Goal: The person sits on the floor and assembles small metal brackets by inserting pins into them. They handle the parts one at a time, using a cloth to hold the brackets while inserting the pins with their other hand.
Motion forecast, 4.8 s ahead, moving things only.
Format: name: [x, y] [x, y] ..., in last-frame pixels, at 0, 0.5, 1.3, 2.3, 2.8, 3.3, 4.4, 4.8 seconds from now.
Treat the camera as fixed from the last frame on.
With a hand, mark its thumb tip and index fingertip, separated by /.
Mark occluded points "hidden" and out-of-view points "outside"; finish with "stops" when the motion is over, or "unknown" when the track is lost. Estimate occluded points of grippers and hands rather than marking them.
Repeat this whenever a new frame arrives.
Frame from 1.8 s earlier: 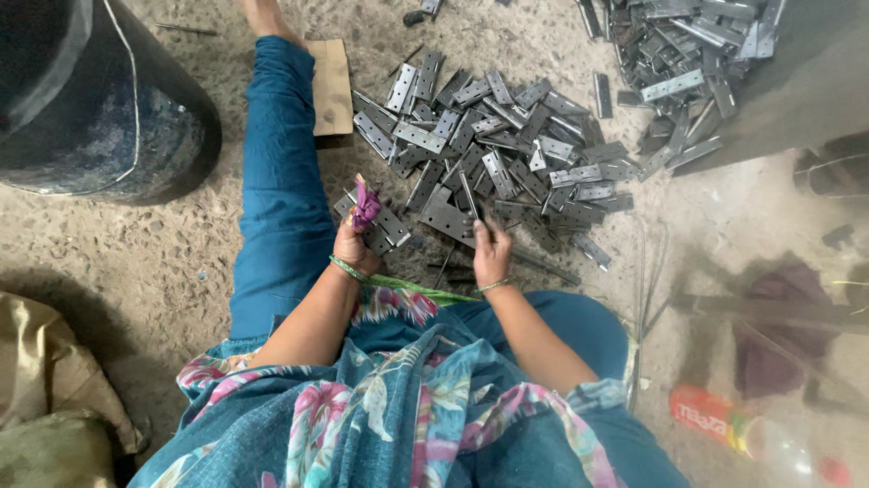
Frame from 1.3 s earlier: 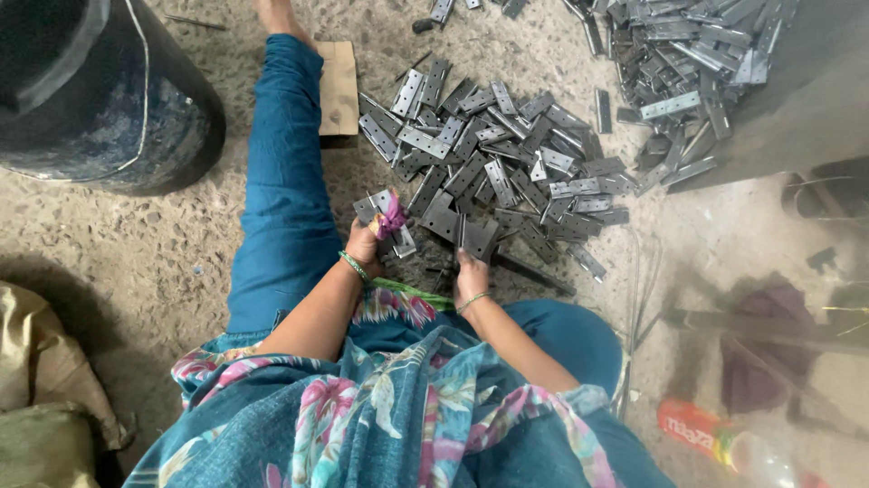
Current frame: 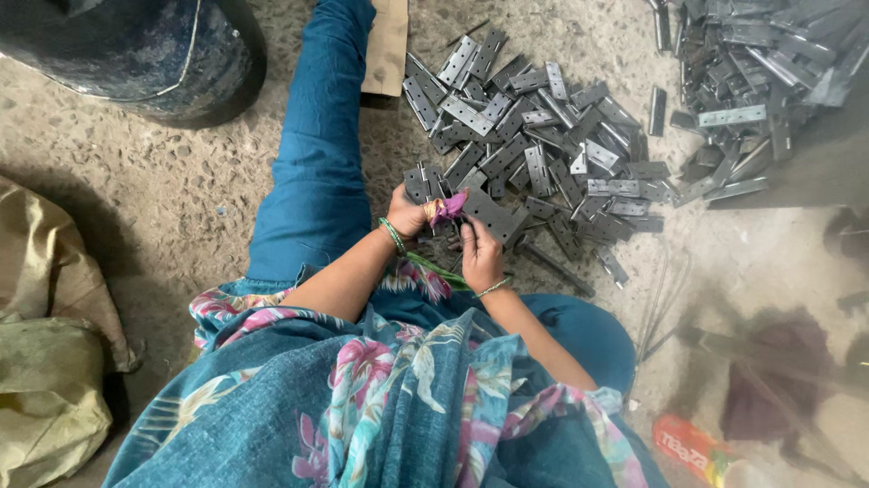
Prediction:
stack of metal hinges: [428, 190] [432, 195] [437, 208] [402, 204] [380, 203] [401, 201] [414, 204] [417, 209]
metal hinge: hidden hidden hidden [526, 171] [548, 155] [518, 194] [449, 230] [455, 219]
left hand: [446, 206]/[437, 181] [446, 209]/[441, 185] [418, 193]/[437, 198] [392, 195]/[406, 182] [379, 194]/[390, 182] [394, 185]/[406, 179] [430, 215]/[426, 198] [426, 212]/[430, 197]
right hand: [467, 225]/[467, 217] [484, 220]/[476, 221] [448, 243]/[457, 226] [517, 185]/[539, 168] [545, 175]/[547, 161] [516, 214]/[507, 215] [452, 240]/[457, 229] [475, 237]/[463, 234]

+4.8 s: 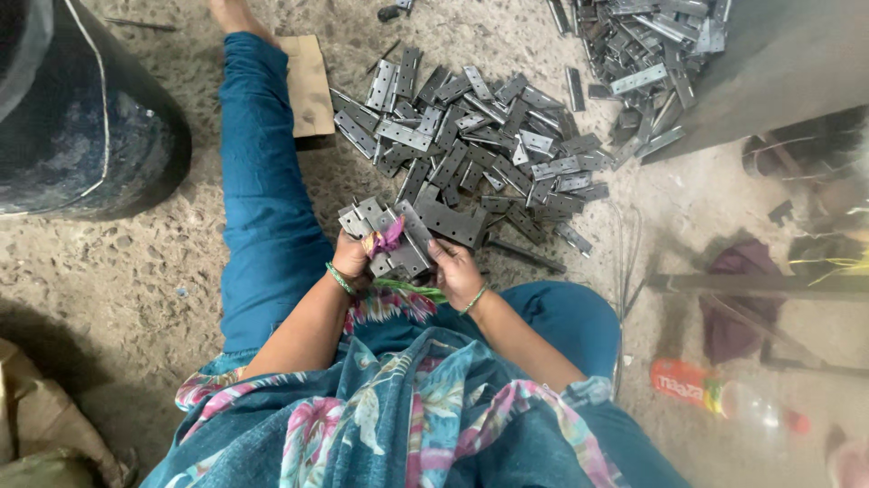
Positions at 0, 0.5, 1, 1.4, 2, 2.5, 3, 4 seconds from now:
stack of metal hinges: [373, 233] [374, 237] [381, 244] [387, 267] [382, 247] [387, 241] stops
metal hinge: hidden hidden hidden hidden [467, 114] [485, 214] [478, 195] [400, 235]
left hand: [383, 234]/[383, 218] [373, 224]/[382, 213] [373, 232]/[382, 222] [372, 261]/[382, 252] [368, 229]/[381, 225] [371, 216]/[388, 214] [371, 207]/[399, 206] [352, 208]/[400, 212]
right hand: [436, 245]/[424, 245] [386, 269]/[390, 238] [435, 131]/[430, 119] [428, 125]/[426, 118] [483, 119]/[473, 108] [509, 211]/[506, 204] [504, 207]/[493, 195] [406, 282]/[397, 263]

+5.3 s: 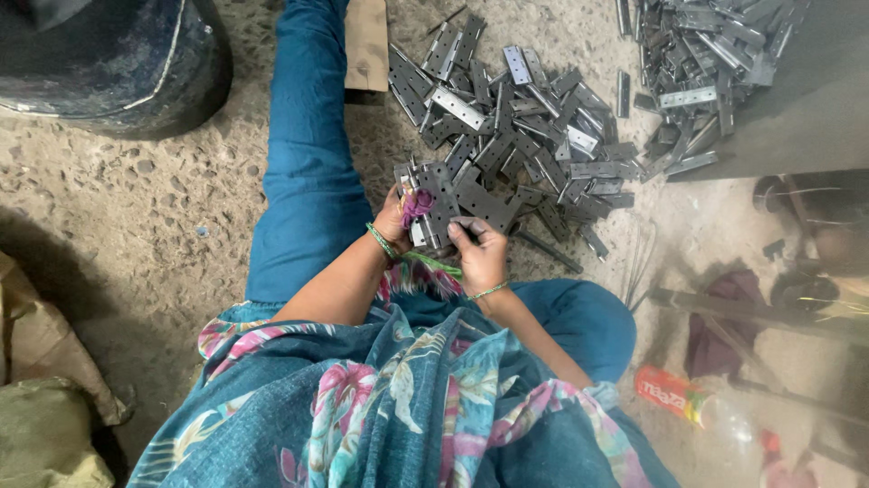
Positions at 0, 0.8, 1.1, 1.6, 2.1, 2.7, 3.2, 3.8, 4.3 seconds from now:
stack of metal hinges: [429, 207] [429, 220] [427, 231] [457, 193] [458, 209] [467, 205] stops
steel rod hammer: [546, 249] [546, 249] [546, 249] [546, 249] [522, 256] [627, 191] [522, 180] [502, 181] [517, 188]
left hand: [416, 189]/[420, 179] [436, 229]/[431, 207] [439, 239]/[423, 218] [473, 212]/[468, 171] [466, 224]/[466, 190] [474, 220]/[475, 186] stops
right hand: [452, 225]/[450, 221] [431, 255]/[445, 228] [425, 265]/[432, 246] [459, 213]/[472, 194] [533, 258]/[530, 255] [611, 230]/[615, 229] [509, 229]/[507, 227] [503, 225]/[506, 229] [505, 235]/[506, 243]

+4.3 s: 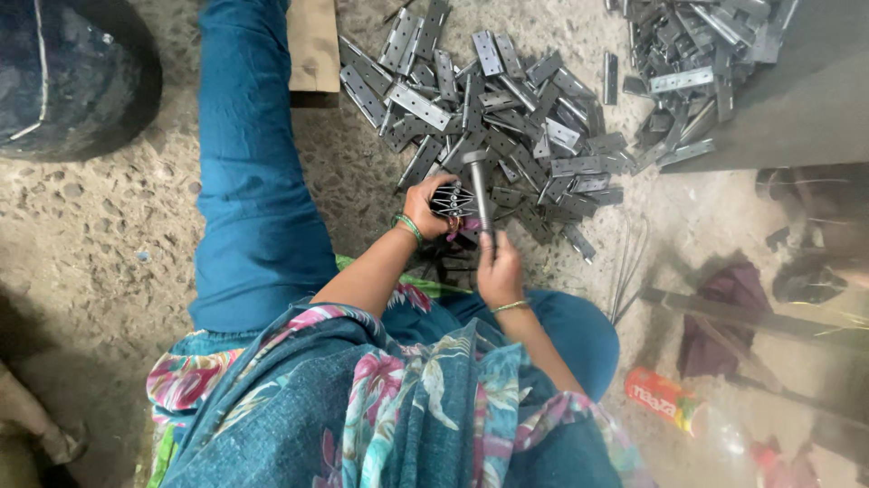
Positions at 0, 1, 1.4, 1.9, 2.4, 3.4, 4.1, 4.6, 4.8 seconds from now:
stack of metal hinges: [452, 201] [455, 201] [448, 199] [411, 168] outside hidden hidden hidden hidden
steel rod hammer: [482, 198] [475, 201] [473, 203] [507, 201] [518, 220] stops
left hand: [457, 217]/[455, 180] [461, 218]/[459, 181] [457, 215]/[453, 178] [434, 174]/[421, 145] outside unknown
right hand: [484, 236]/[486, 243] [489, 238]/[491, 242] [480, 232]/[482, 235] [512, 200]/[533, 190] [476, 165]/[492, 148] [529, 187]/[541, 173] [498, 217]/[497, 209] [508, 192]/[504, 182] [528, 148]/[535, 139]

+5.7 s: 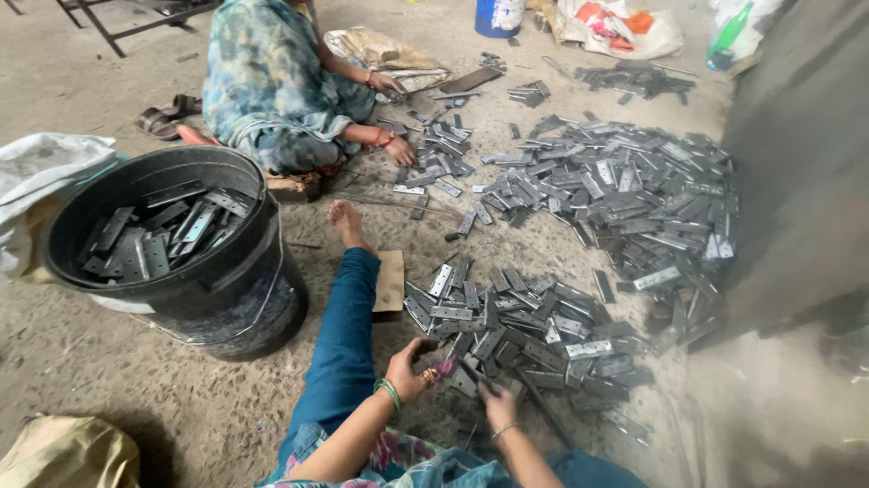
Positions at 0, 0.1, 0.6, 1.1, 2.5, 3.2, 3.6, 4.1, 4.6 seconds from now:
stack of metal hinges: [475, 375] [475, 373] [459, 375] [451, 384] [401, 369] [418, 412] [421, 409] [425, 385] [423, 387]
metal hinge: hidden hidden hidden hidden [567, 365] [483, 366] [481, 378] [455, 399] [455, 403]
left hand: [437, 368]/[433, 341] [445, 375]/[442, 352] [454, 373]/[455, 366] [440, 380]/[442, 369] [391, 361]/[393, 348] [422, 397]/[432, 401] [422, 393]/[429, 394] [440, 386]/[436, 375] [436, 390]/[431, 379]
right hand: [475, 376]/[477, 377] [475, 376]/[479, 376] [467, 384]/[470, 372] [466, 396]/[463, 395] [568, 372]/[578, 358] [487, 370]/[481, 372] [488, 374]/[485, 376] [455, 408]/[456, 397] [469, 394]/[463, 397]

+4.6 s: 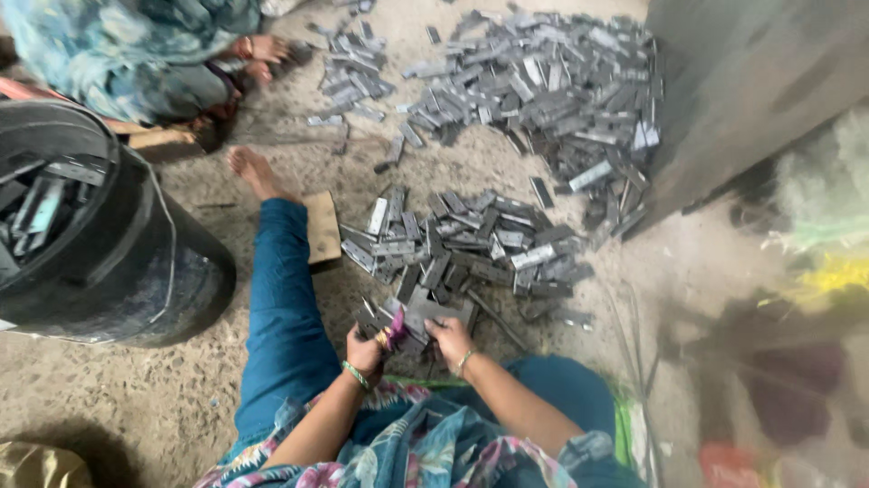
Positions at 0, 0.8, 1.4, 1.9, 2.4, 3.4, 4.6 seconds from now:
stack of metal hinges: [376, 323] [360, 350] [360, 349] [371, 345] [372, 347] [366, 362] [380, 347]
metal hinge: hidden hidden [548, 287] [443, 320] [443, 318] hidden hidden
metal hinge: hidden hidden hidden hidden hidden [551, 304] [462, 313]
left hand: [389, 322]/[383, 313] [362, 342]/[365, 335] [362, 337]/[366, 334] [367, 334]/[371, 327] [364, 336]/[371, 328] [367, 358]/[372, 348] [381, 343]/[382, 335]
right hand: [424, 318]/[419, 322] [545, 309]/[552, 291] [536, 285]/[543, 279] [441, 317]/[438, 323] [449, 317]/[453, 317] [545, 326]/[540, 318] [462, 325]/[464, 324]

